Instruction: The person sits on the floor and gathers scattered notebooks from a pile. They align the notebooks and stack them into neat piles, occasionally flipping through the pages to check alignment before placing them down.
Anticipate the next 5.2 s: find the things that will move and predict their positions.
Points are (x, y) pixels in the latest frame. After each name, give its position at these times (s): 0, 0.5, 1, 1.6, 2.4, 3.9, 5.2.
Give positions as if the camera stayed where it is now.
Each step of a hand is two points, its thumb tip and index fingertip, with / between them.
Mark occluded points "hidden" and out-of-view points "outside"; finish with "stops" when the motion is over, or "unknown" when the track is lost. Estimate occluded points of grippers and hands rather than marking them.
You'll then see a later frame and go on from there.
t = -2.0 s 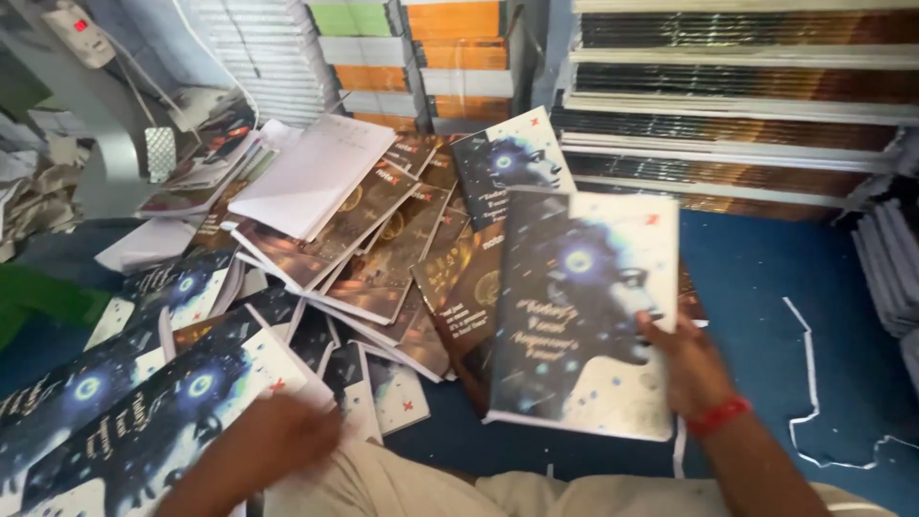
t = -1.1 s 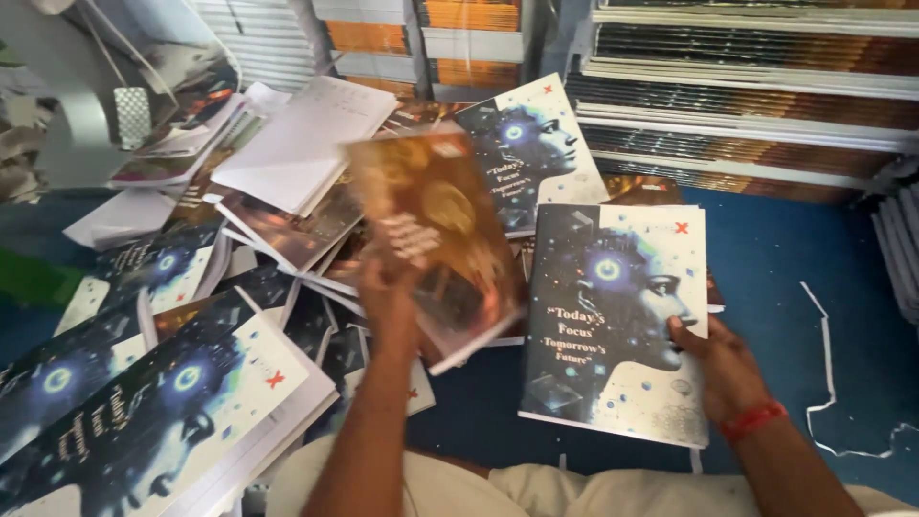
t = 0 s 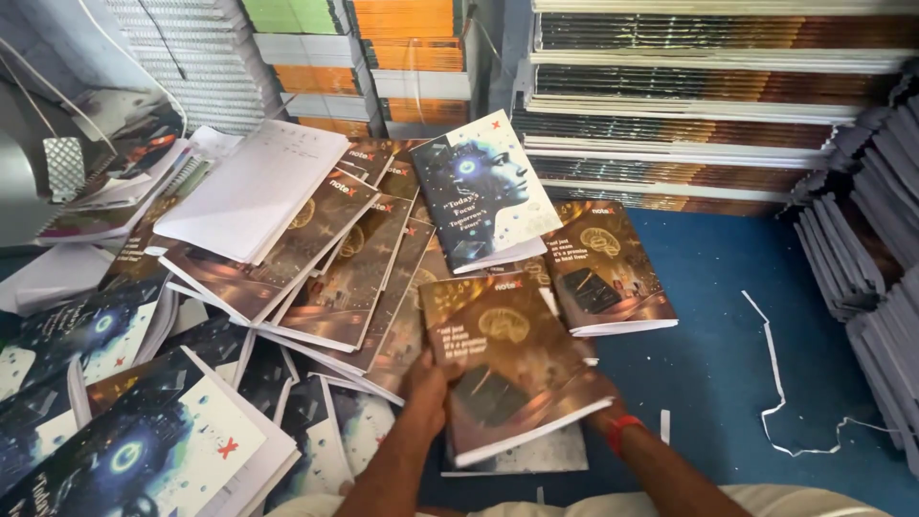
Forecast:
blue face-cover notebook: (520, 454) (520, 454) (520, 454) (520, 454) hidden (485, 359) (49, 506)
stack of brown noteX notebooks: (510, 362) (499, 366) (505, 369) (507, 364) (515, 375) (572, 374) (574, 348)
brown noteX notebook: (607, 267) (607, 267) (595, 245) (613, 286) (500, 371) hidden hidden
left hand: (464, 363)/(455, 333) (466, 370)/(457, 353) (470, 378)/(459, 358) (475, 369)/(464, 353) (477, 349)/(470, 343) (491, 382)/(469, 381) (41, 490)/outside
right hand: (552, 380)/(553, 367) (608, 315)/(593, 327) (607, 276)/(599, 278) (617, 345)/(620, 329) (519, 443)/(513, 434) (611, 356)/(614, 348) (612, 332)/(608, 319)

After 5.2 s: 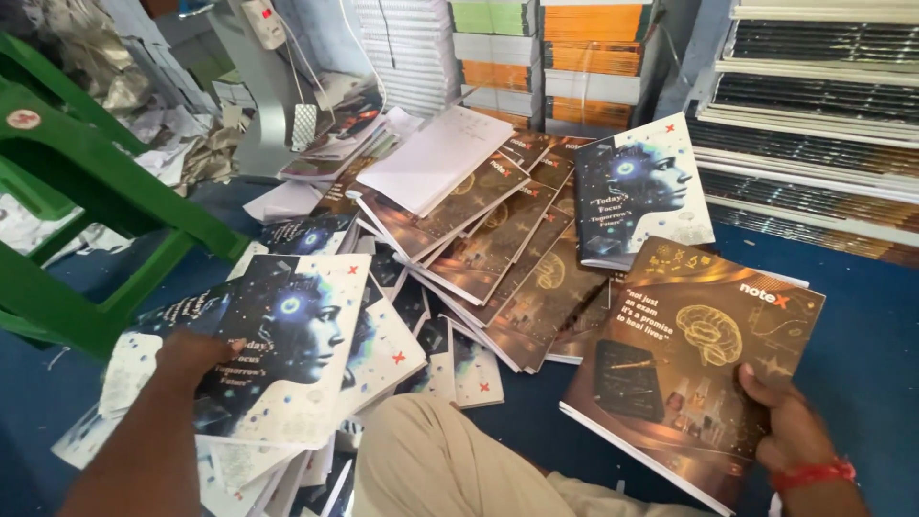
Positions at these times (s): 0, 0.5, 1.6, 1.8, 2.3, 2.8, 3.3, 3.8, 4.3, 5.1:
blue face-cover notebook: (273, 345) (284, 347) (295, 303) stops
stack of brown noteX notebooks: (692, 371) (688, 364) (649, 415) (648, 414) (637, 402) (629, 398) (630, 398) (652, 384) (649, 400) (661, 413)
brown noteX notebook: (495, 244) (495, 244) (495, 244) (492, 243) (507, 271) (625, 387) hidden hidden hidden hidden
left hand: (264, 338)/(215, 340) (302, 262)/(294, 231) (494, 301)/(488, 267) (484, 301)/(473, 269) (538, 344)/(530, 322) (683, 505)/(683, 492) (576, 368)/(562, 357) (602, 365)/(590, 333) (591, 355)/(571, 334) (498, 306)/(492, 284)
right hand: (743, 366)/(741, 354) (742, 365)/(733, 349) (689, 403)/(693, 403) (690, 403)/(692, 402) (676, 387)/(679, 389) (705, 364)/(671, 374) (667, 390)/(669, 383) (691, 373)/(698, 363) (684, 388)/(699, 376) (700, 409)/(712, 408)

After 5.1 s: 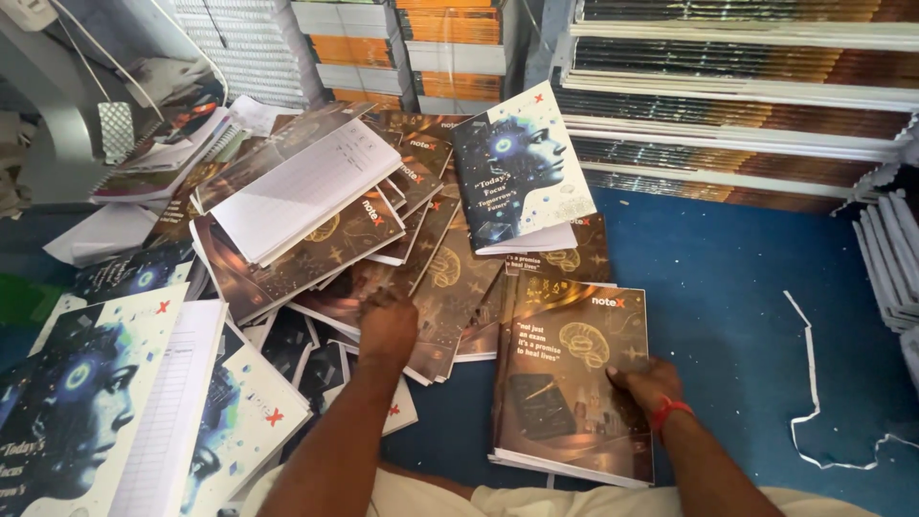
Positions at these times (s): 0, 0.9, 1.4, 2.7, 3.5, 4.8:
stack of brown noteX notebooks: (574, 379) (565, 383) (583, 380) (614, 380) (600, 382) (572, 378)
brown noteX notebook: (395, 280) (575, 367) (598, 385) hidden hidden hidden
brown noteX notebook: (442, 299) (442, 299) (442, 299) (442, 299) (445, 311) (580, 374)
left hand: (400, 309)/(389, 286) (654, 449)/(650, 439) (549, 392)/(505, 349) (561, 399)/(544, 352) (423, 314)/(381, 299) (536, 370)/(506, 328)
right hand: (607, 368)/(617, 363) (612, 326)/(605, 335) (605, 360)/(617, 347) (652, 377)/(671, 372) (644, 380)/(647, 373) (631, 335)/(620, 338)

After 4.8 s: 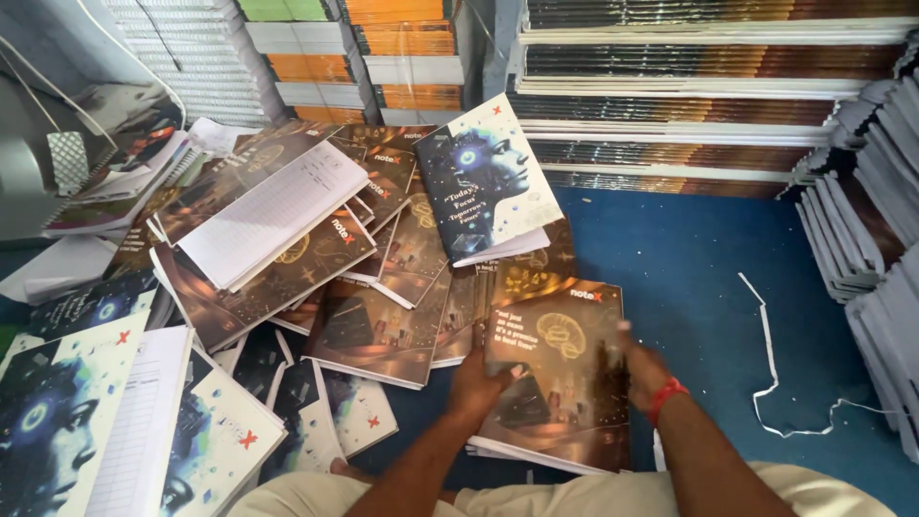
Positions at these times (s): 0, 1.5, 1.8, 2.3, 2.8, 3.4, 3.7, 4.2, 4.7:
stack of brown noteX notebooks: (553, 376) (557, 376) (554, 372) (567, 378) (550, 381) (556, 381) (556, 353) (572, 312) (570, 363)
brown noteX notebook: (376, 327) (394, 318) (402, 326) (439, 281) (557, 372) hidden hidden hidden hidden
left hand: (517, 371)/(485, 333) (356, 310)/(340, 320) (348, 320)/(356, 313) (363, 353)/(361, 316) (502, 398)/(487, 390) (508, 382)/(503, 379) (504, 367)/(496, 352) (522, 376)/(508, 333) (508, 371)/(453, 284)
right hand: (605, 329)/(595, 333) (585, 359)/(594, 349) (580, 355)/(587, 343) (579, 340)/(585, 339) (575, 341)/(578, 333) (582, 347)/(586, 336) (594, 332)/(597, 312) (612, 314)/(613, 288) (557, 383)/(554, 301)

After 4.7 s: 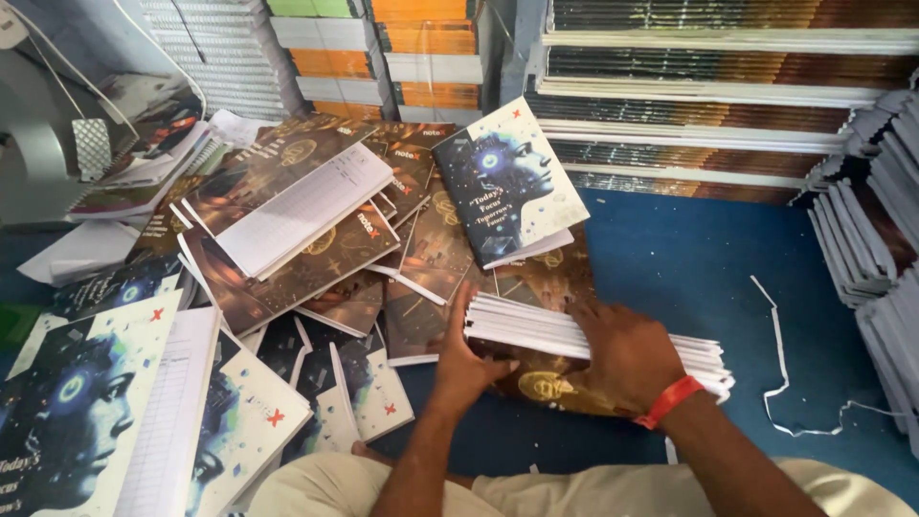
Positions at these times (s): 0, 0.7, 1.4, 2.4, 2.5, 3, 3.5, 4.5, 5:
stack of brown noteX notebooks: (582, 359) (572, 359) (559, 357) (530, 326) (535, 320) (549, 349) (546, 348) (545, 356) (529, 363)
left hand: (519, 366)/(468, 278) (516, 360)/(495, 312) (516, 360)/(475, 304) (491, 361)/(469, 320) (496, 359)/(468, 317) (514, 372)/(493, 320) (510, 367)/(489, 328) (506, 357)/(483, 308) (490, 350)/(478, 328)
right hand: (568, 379)/(567, 298) (635, 379)/(657, 329) (641, 366)/(644, 322) (622, 355)/(615, 214) (625, 345)/(615, 193) (619, 347)/(614, 274) (600, 373)/(614, 288) (621, 355)/(608, 320) (578, 351)/(568, 339)

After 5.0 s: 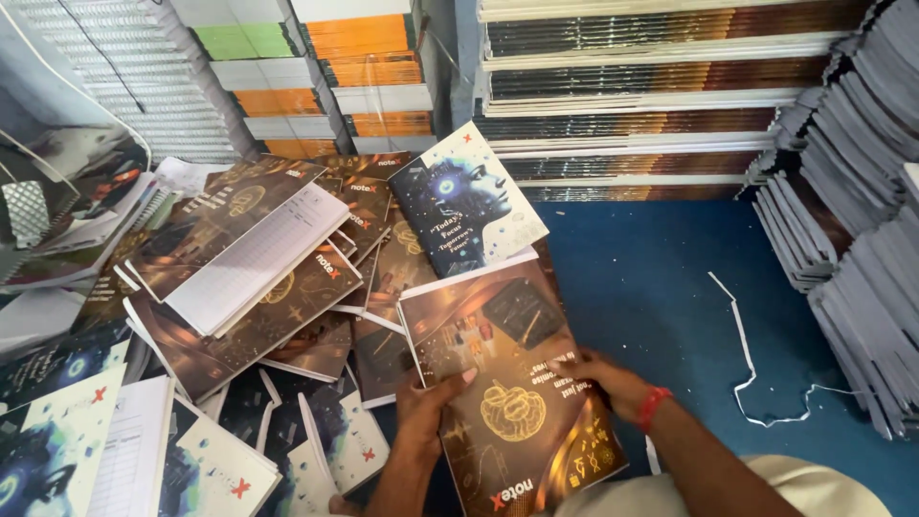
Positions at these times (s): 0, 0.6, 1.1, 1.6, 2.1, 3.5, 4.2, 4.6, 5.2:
stack of brown noteX notebooks: (510, 385) (528, 368) (602, 320) (666, 299) (679, 286) (682, 269) (692, 258) (703, 255) (703, 255)
blue face-cover notebook: (467, 201) (467, 201) (467, 201) (467, 201) (467, 201) (467, 201) (467, 201) (467, 201) (488, 211)
left hand: (468, 377)/(455, 355) (471, 353)/(469, 343) (499, 394)/(495, 380) (515, 416)/(500, 375) (542, 408)/(543, 362) (527, 391)/(532, 364) (543, 455)/(520, 370) (486, 436)/(472, 389) (506, 372)/(480, 335)
right hand: (556, 366)/(546, 354) (585, 379)/(589, 371) (639, 337)/(639, 329) (698, 313)/(698, 309) (706, 297)/(708, 295) (716, 274)/(707, 290) (663, 285)/(675, 276) (585, 303)/(585, 299) (514, 265)/(513, 265)

